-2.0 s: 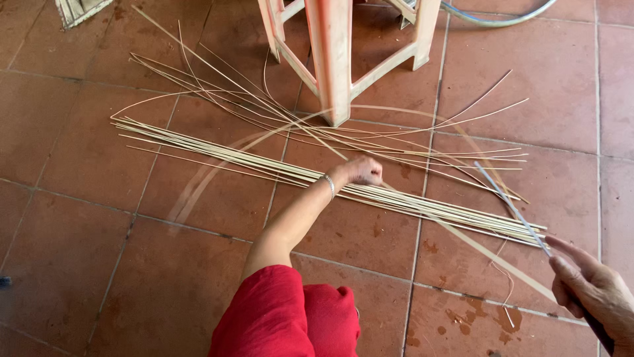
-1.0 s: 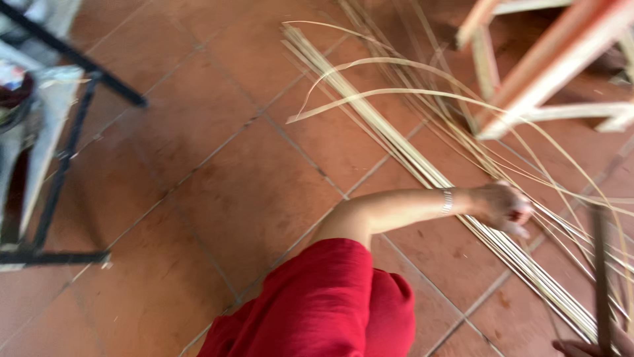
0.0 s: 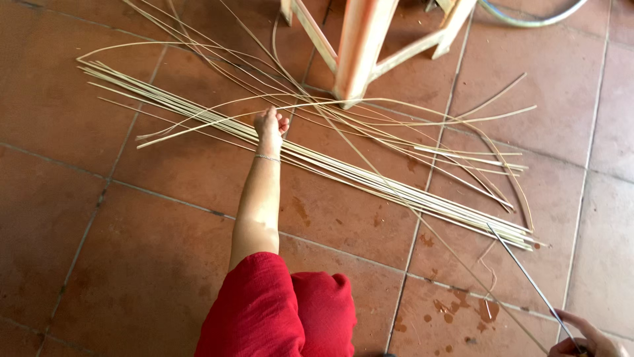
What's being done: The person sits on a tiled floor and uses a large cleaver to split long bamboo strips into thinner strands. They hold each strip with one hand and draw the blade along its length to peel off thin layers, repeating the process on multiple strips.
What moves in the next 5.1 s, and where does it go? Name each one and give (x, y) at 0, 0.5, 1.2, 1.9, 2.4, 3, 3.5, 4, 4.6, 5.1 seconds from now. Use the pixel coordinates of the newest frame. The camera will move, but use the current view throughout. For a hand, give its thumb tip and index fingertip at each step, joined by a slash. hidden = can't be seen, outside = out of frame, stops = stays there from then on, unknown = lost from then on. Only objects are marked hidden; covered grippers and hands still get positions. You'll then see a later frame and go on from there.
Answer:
large steel cleaver: (543, 297) (545, 344) (557, 320) outside (624, 334) outside outside outside outside outside
long bamboo strip: (396, 193) (368, 200) (457, 269) (491, 220) (523, 253) (547, 267) (558, 280) (561, 286) (542, 280) (516, 277)
thin curved split bamboo strands: (322, 102) (289, 70) (370, 104) hidden hidden hidden hidden hidden hidden hidden
left hand: (273, 101)/(275, 101) (264, 54)/(269, 62) (443, 258)/(453, 246) (430, 172)/(421, 171) (567, 302)/(582, 289) (600, 331)/(581, 322) (615, 351)/(596, 340) outside outside/(599, 349) outside/(571, 348)
right hand: (549, 342)/(554, 306) outside/(567, 350) outside/(585, 328) outside outside/(585, 323) outside outside outside outside outside/(599, 354)

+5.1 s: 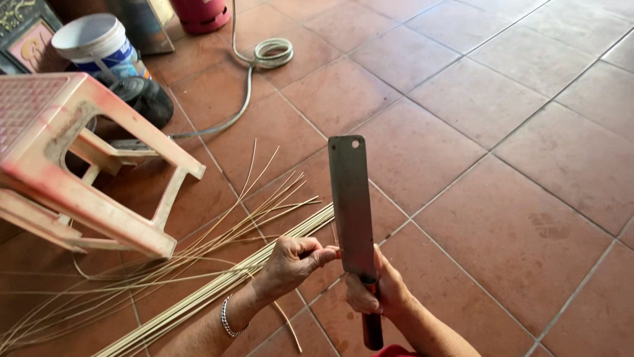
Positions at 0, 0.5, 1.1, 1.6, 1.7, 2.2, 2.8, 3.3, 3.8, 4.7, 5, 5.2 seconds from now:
large steel cleaver: (357, 241) (351, 240) (359, 240) (347, 240) (352, 238) (355, 238) (343, 240) (377, 231) (361, 237) (445, 224) stops
long bamboo strip: (243, 273) (240, 266) (243, 271) (247, 266) (247, 265) (242, 267) (243, 264) (232, 275) (244, 270) (252, 267) stops
left hand: (335, 253)/(327, 263) (336, 252)/(331, 265) (333, 258)/(331, 261) (336, 255)/(335, 260) (329, 254)/(331, 256) (323, 257)/(323, 262) (328, 261)/(329, 265) (325, 259)/(326, 261) (333, 266)/(331, 268) (320, 247)/(323, 247) (321, 249)/(322, 255) (321, 250)/(323, 254)
right hand: (379, 244)/(331, 252) (374, 240)/(335, 263) (383, 241)/(330, 246) (374, 243)/(334, 260) (378, 239)/(337, 255) (382, 244)/(330, 248) (373, 250)/(326, 262) (402, 244)/(346, 238) (387, 253)/(341, 257) (466, 246)/(403, 221) (472, 246)/(409, 220) (473, 245)/(407, 222)

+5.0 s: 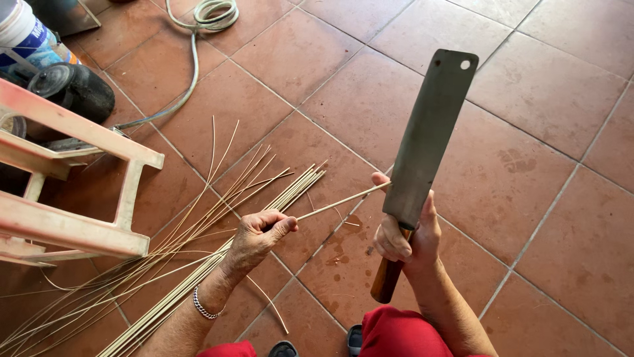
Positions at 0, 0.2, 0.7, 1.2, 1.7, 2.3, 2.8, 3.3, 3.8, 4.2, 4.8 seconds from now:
large steel cleaver: (416, 176) (415, 177) (378, 185) (334, 202) (319, 200) (355, 189) (374, 158) (317, 194) (297, 183) (283, 157) (311, 156)
long bamboo strip: (223, 253) (222, 254) (221, 254) (235, 245) (253, 238) (273, 216) (251, 186) (290, 190) (311, 160) (263, 185) (240, 191)
left hand: (293, 223)/(296, 228) (293, 224)/(296, 227) (299, 222)/(301, 226) (318, 214)/(305, 195) (340, 203)/(338, 197) (222, 184)/(236, 186) (129, 163)/(159, 163) (251, 121)/(271, 118) (325, 163)/(310, 151) (243, 147)/(246, 150) (164, 158)/(178, 163)
right hand: (438, 194)/(375, 179) (439, 193)/(373, 181) (405, 194)/(346, 190) (356, 199)/(319, 213) (345, 204)/(326, 232) (370, 180)/(338, 188) (391, 153)/(351, 160) (327, 176)/(299, 190) (308, 171)/(306, 198) (296, 146)/(284, 171) (326, 148)/(294, 160)

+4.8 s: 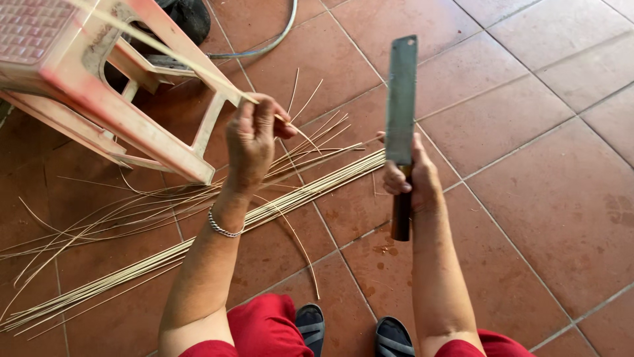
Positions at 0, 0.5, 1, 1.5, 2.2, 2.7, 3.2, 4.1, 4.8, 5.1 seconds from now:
large steel cleaver: (399, 139) (344, 161) (352, 150) (346, 150) (351, 149) (343, 154) (354, 151) (342, 159) (339, 162) (333, 163)
long bamboo strip: (322, 154) (338, 148) (342, 149) (338, 162) stops
left hand: (268, 101)/(277, 109) (333, 124)/(323, 89) (318, 157)/(320, 153) (318, 169)/(321, 166) (311, 169)/(306, 175) (316, 171)/(308, 178) (304, 171)/(304, 177) (311, 174)/(308, 179) (310, 172)/(310, 177) (313, 160)/(308, 150)
right hand: (420, 134)/(380, 138) (359, 153)/(325, 166) (375, 154)/(325, 153) (371, 161)/(319, 161) (376, 162)/(321, 161) (367, 162)/(318, 166) (379, 160)/(319, 160) (364, 161)/(307, 167) (360, 158)/(309, 164) (354, 163)/(319, 172)

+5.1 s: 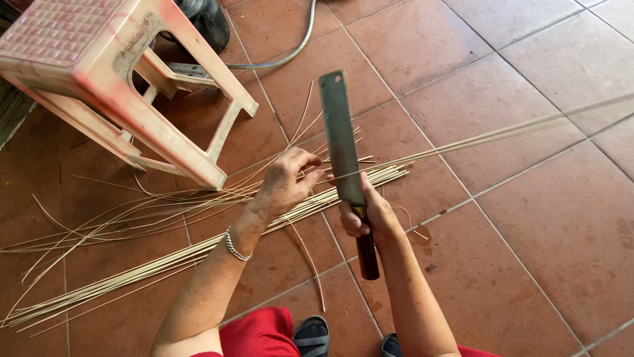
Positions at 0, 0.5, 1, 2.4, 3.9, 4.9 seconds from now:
large steel cleaver: (348, 175) (341, 192) (342, 185) (359, 174) (343, 173) (349, 173)
long bamboo strip: (352, 174) (357, 177) (331, 186) (345, 176) stops
left hand: (328, 171)/(324, 161) (358, 166)/(353, 173) (327, 166)/(327, 176) (311, 182)/(310, 184) (318, 182)/(321, 183) (316, 185)/(315, 188)
right hand: (369, 176)/(333, 183) (352, 184)/(336, 197) (356, 176)/(337, 195) (380, 173)/(339, 174) (362, 178)/(324, 181) (369, 177)/(318, 183)

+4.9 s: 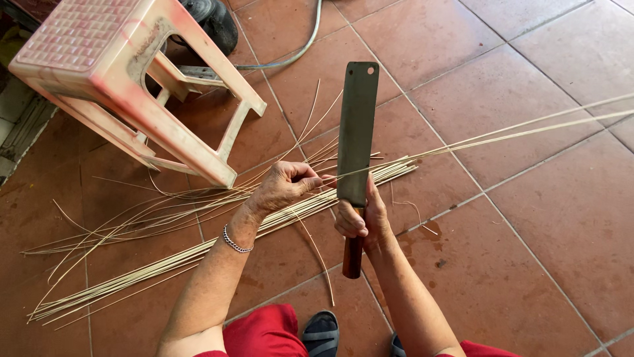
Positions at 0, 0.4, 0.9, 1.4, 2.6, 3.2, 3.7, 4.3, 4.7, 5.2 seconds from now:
large steel cleaver: (354, 170) (353, 172) (348, 171) (358, 168) (352, 174) (352, 173) (369, 180) (354, 192) (359, 179) (354, 181)
long bamboo strip: (347, 175) (346, 176) (346, 178) (342, 176) (337, 181) (333, 180) (289, 153) (279, 160) (302, 180) (311, 184)
left hand: (322, 182)/(321, 185) (322, 183)/(322, 185) (324, 185)/(325, 187) (316, 184)/(317, 187) (317, 187)/(314, 191) (315, 185)/(316, 188) (286, 154)/(286, 156) (279, 158)/(281, 164) (299, 181)/(301, 186) (303, 185)/(301, 191)
right hand: (374, 173)/(323, 180) (374, 174)/(324, 180) (369, 175)/(325, 181) (378, 171)/(332, 170) (372, 176)/(320, 188) (371, 175)/(324, 176) (390, 177)/(348, 168) (372, 183)/(338, 176) (377, 171)/(337, 169) (372, 172)/(329, 172)

